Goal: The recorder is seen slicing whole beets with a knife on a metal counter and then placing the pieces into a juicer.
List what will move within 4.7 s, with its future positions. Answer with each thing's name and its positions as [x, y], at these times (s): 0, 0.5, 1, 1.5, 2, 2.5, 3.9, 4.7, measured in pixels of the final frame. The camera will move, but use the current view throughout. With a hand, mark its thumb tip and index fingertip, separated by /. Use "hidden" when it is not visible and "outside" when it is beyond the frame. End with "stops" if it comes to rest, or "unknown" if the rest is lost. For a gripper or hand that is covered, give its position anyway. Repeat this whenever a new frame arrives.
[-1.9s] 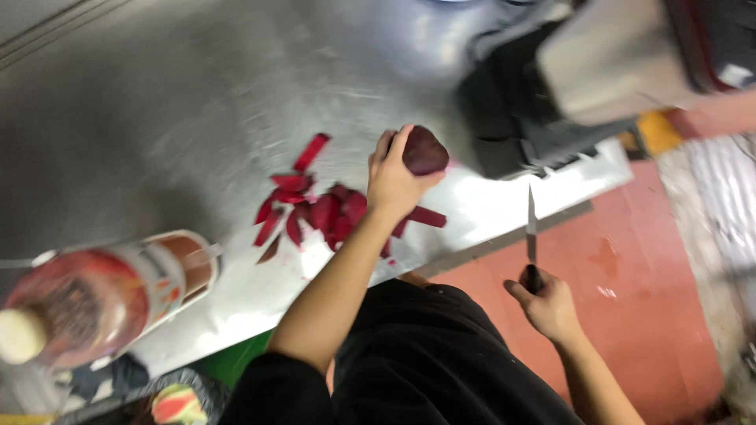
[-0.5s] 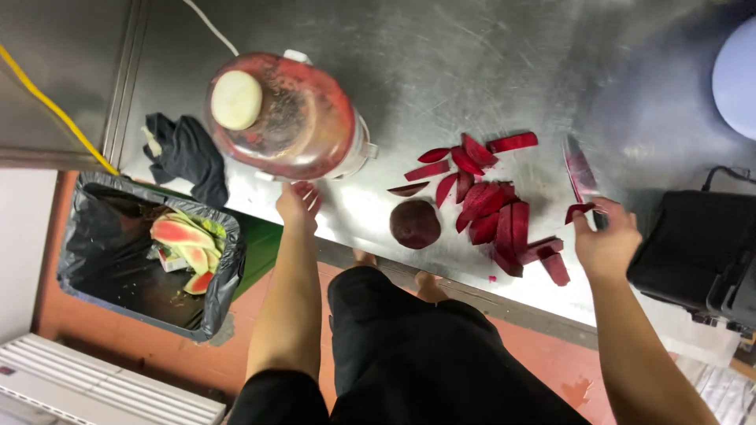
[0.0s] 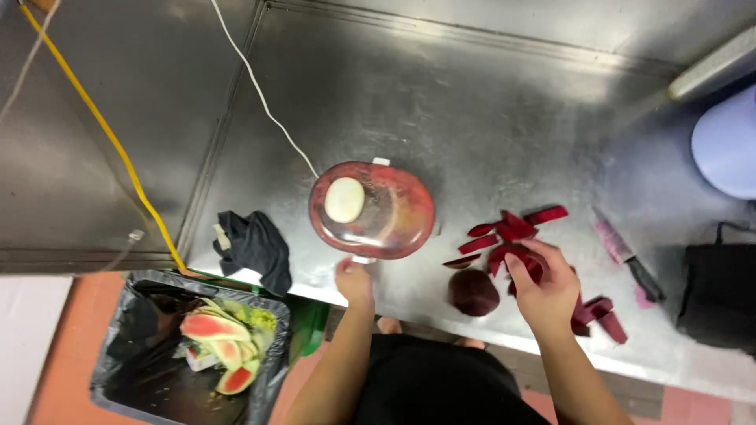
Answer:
cream juicer pusher: [344, 199] [347, 189] [352, 182] [357, 193] [358, 188] [287, 163] [348, 193] [344, 192]
beet slice: [515, 254] [412, 198] hidden hidden hidden hidden hidden hidden
long beet stick: [546, 215] [546, 215] [546, 215] [557, 196] [502, 179] [363, 179] hidden hidden
beet wedge: [517, 223] [517, 223] [517, 223] [517, 223] [517, 223] [517, 223] [525, 205] [474, 170]
left hand: [355, 260]/[351, 261] [362, 192]/[361, 170] [374, 186]/[376, 163] [378, 194]/[378, 181] [375, 194]/[376, 177] [309, 171]/[307, 150] [368, 191]/[369, 178] [362, 193]/[363, 181]
right hand: [510, 257]/[523, 242] [413, 207]/[422, 190] [480, 226]/[478, 216] [542, 204]/[578, 201] [510, 184]/[540, 170] [368, 188]/[383, 168] [520, 211]/[527, 200] [489, 163]/[490, 159]

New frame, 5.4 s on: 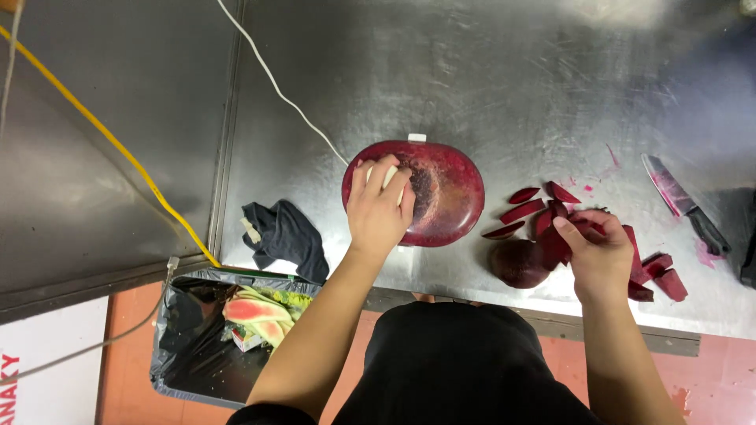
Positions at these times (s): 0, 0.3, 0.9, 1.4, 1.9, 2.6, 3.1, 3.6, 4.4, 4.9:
cream juicer pusher: [385, 182] [380, 178] [376, 172] [403, 173] [394, 175] [405, 180] [404, 179] [410, 181] [403, 179] [407, 188]
beet wedge: [558, 240] [499, 179] hidden hidden hidden hidden hidden hidden hidden hidden
small beet wedge: [523, 195] [523, 195] [523, 195] [525, 198] [520, 171] [565, 208] [461, 187] hidden hidden hidden
left hand: [408, 186]/[410, 174] [401, 183]/[401, 167] [399, 172]/[402, 154] [423, 174]/[427, 160] [416, 173]/[418, 160] [425, 180]/[427, 168] [427, 177]/[428, 163] [433, 180]/[433, 167] [426, 180]/[428, 165] [429, 187]/[429, 175]
right hand: [560, 220]/[573, 211] [475, 171]/[503, 171] [541, 176]/[545, 176] [533, 202]/[512, 185] [516, 176]/[512, 162] [551, 208]/[558, 195] [452, 197]/[456, 180] [555, 186]/[558, 176] [509, 164]/[511, 154] [521, 207]/[519, 198]

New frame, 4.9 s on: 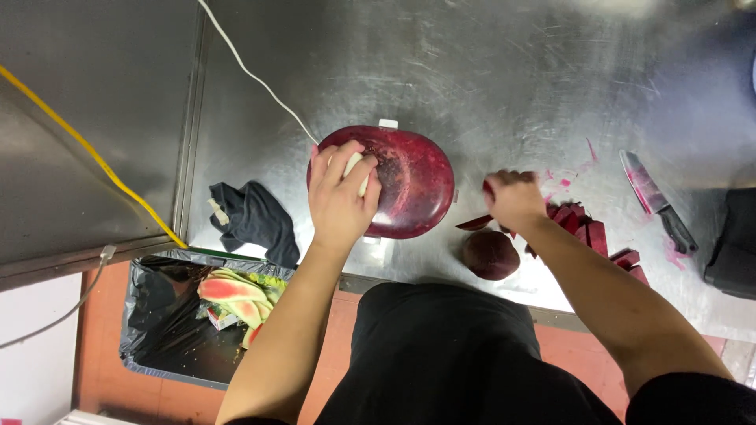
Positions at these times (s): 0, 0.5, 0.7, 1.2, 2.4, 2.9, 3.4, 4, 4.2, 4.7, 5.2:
cream juicer pusher: [351, 174] [355, 168] [349, 169] [353, 165] [356, 174] [357, 176] [344, 172] [365, 176] [366, 174] [363, 175] [361, 178]
curved beet slice: [489, 188] [457, 145] [439, 152] hidden hidden hidden hidden hidden hidden hidden hidden
beet slice with skin: [512, 218] [512, 218] [512, 218] [512, 218] [512, 218] [512, 218] [512, 218] [504, 209] [513, 188] [494, 177] [458, 190]
pointed beet wedge: hidden hidden hidden hidden [506, 177] [500, 156] hidden hidden hidden hidden hidden
left hand: [374, 174]/[374, 161] [377, 170]/[378, 157] [375, 171]/[375, 160] [376, 165]/[377, 151] [378, 174]/[380, 161] [381, 179]/[382, 166] [371, 168]/[371, 152] [387, 177]/[388, 166] [389, 178]/[390, 164] [386, 178]/[387, 165] [386, 185]/[388, 167]
right hand: [488, 198]/[486, 188] [468, 150]/[493, 134] [449, 155]/[475, 142] [513, 138]/[515, 132] [513, 171]/[519, 155] [513, 158]/[524, 135] [449, 171]/[445, 161] [500, 215]/[503, 196] [509, 199]/[514, 168] [485, 193]/[518, 156] [450, 206]/[479, 168]

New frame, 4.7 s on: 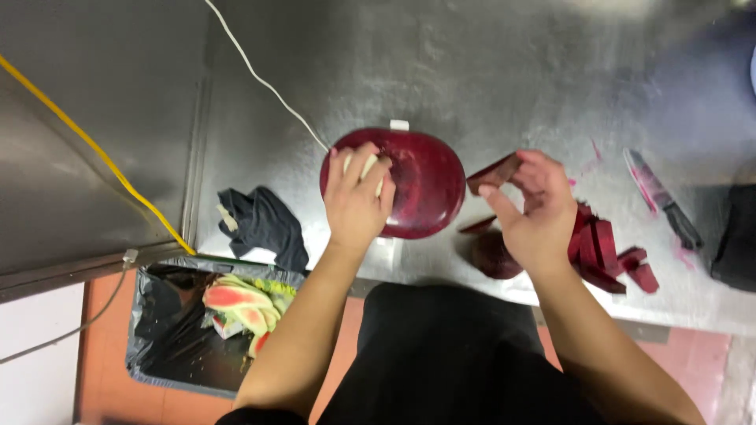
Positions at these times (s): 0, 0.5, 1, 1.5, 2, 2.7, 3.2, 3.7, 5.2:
cream juicer pusher: [365, 172] [363, 176] [303, 163] [356, 169] [362, 174] [366, 177] [342, 156] [394, 163] [325, 159]
beet slice with skin: [494, 174] [455, 189] [360, 188] hidden hidden hidden hidden hidden hidden
thin beet sliver: [477, 226] [477, 226] [477, 226] [465, 228] [487, 201] [467, 175] hidden hidden hidden
thick beet stick: [605, 243] [605, 243] [605, 243] [605, 243] [605, 243] [605, 243] [605, 243] [623, 262] hidden
left hand: [388, 175]/[389, 162] [388, 182]/[390, 165] [333, 156]/[328, 137] [378, 171]/[381, 159] [385, 175]/[386, 162] [388, 182]/[390, 168] [367, 156]/[369, 140] [414, 166]/[417, 156] [354, 157]/[353, 142]
right hand: [485, 189]/[517, 152] [451, 202]/[479, 164] [372, 195]/[382, 165] [465, 228]/[465, 213] [486, 210]/[482, 205] [482, 169]/[496, 141] [441, 170]/[448, 163] [615, 246]/[621, 227] [430, 184]/[443, 162]

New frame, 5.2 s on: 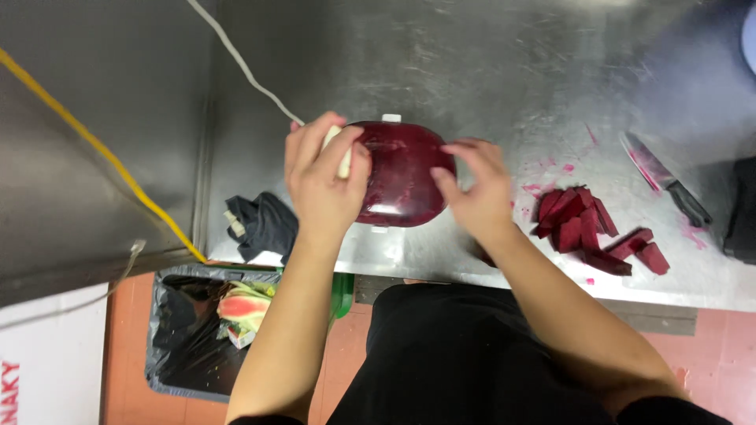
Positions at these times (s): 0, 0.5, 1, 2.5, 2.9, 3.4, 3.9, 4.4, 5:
cream juicer pusher: [333, 151] [401, 137] [391, 141] [345, 132] [373, 136] [401, 141] [403, 144] [387, 154] [332, 137]
beet slice: [605, 216] [605, 216] [629, 205] [415, 137] hidden hidden hidden hidden hidden
long beet slice: [573, 205] [573, 205] [573, 205] [573, 205] [586, 202] [602, 199] [653, 151] [472, 141] hidden
left hand: [360, 148]/[358, 133] [426, 145]/[434, 134] [410, 139]/[414, 128] [372, 133]/[371, 111] [396, 139]/[400, 122] [418, 142]/[422, 133] [421, 149]/[425, 135] [409, 154]/[408, 142] [354, 131]/[350, 116]
right hand: [435, 172]/[446, 149] [625, 214]/[631, 205] [621, 222]/[634, 220] [412, 148]/[425, 126] [526, 187]/[531, 179] [598, 208]/[610, 191] [654, 161]/[677, 145] [474, 159]/[493, 127] [379, 194]/[384, 166]

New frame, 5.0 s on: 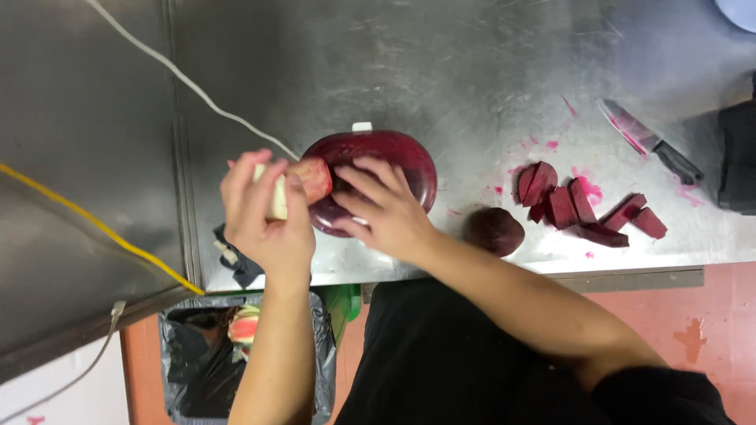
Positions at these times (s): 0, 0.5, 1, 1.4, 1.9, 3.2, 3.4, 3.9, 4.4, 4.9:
cream juicer pusher: [272, 191] [327, 174] [333, 183] [349, 190] [224, 218] [327, 183] [325, 188] [200, 225] [223, 212] [300, 175]
beet stick: [581, 202] [581, 202] [576, 178] [562, 145] [328, 213] hidden hidden hidden hidden hidden
long dark beet stick: [604, 236] [604, 236] [604, 236] [604, 236] [604, 236] [616, 203] [579, 171] [304, 193] hidden hidden
left hand: [294, 178]/[285, 165] [339, 175]/[349, 167] [346, 180]/[352, 173] [368, 187]/[369, 175] [249, 203]/[238, 186] [347, 182]/[348, 167] [346, 185]/[346, 172] [226, 213]/[208, 195] [251, 199]/[230, 181] [320, 174]/[319, 154]
right hand: [342, 226]/[339, 200] [604, 177]/[617, 167] [573, 176]/[574, 171] [556, 145]/[574, 114] [319, 215]/[314, 190] [615, 215]/[628, 202] [591, 184]/[604, 166] [321, 201]/[309, 174] [334, 207]/[312, 164] [605, 160]/[607, 148]

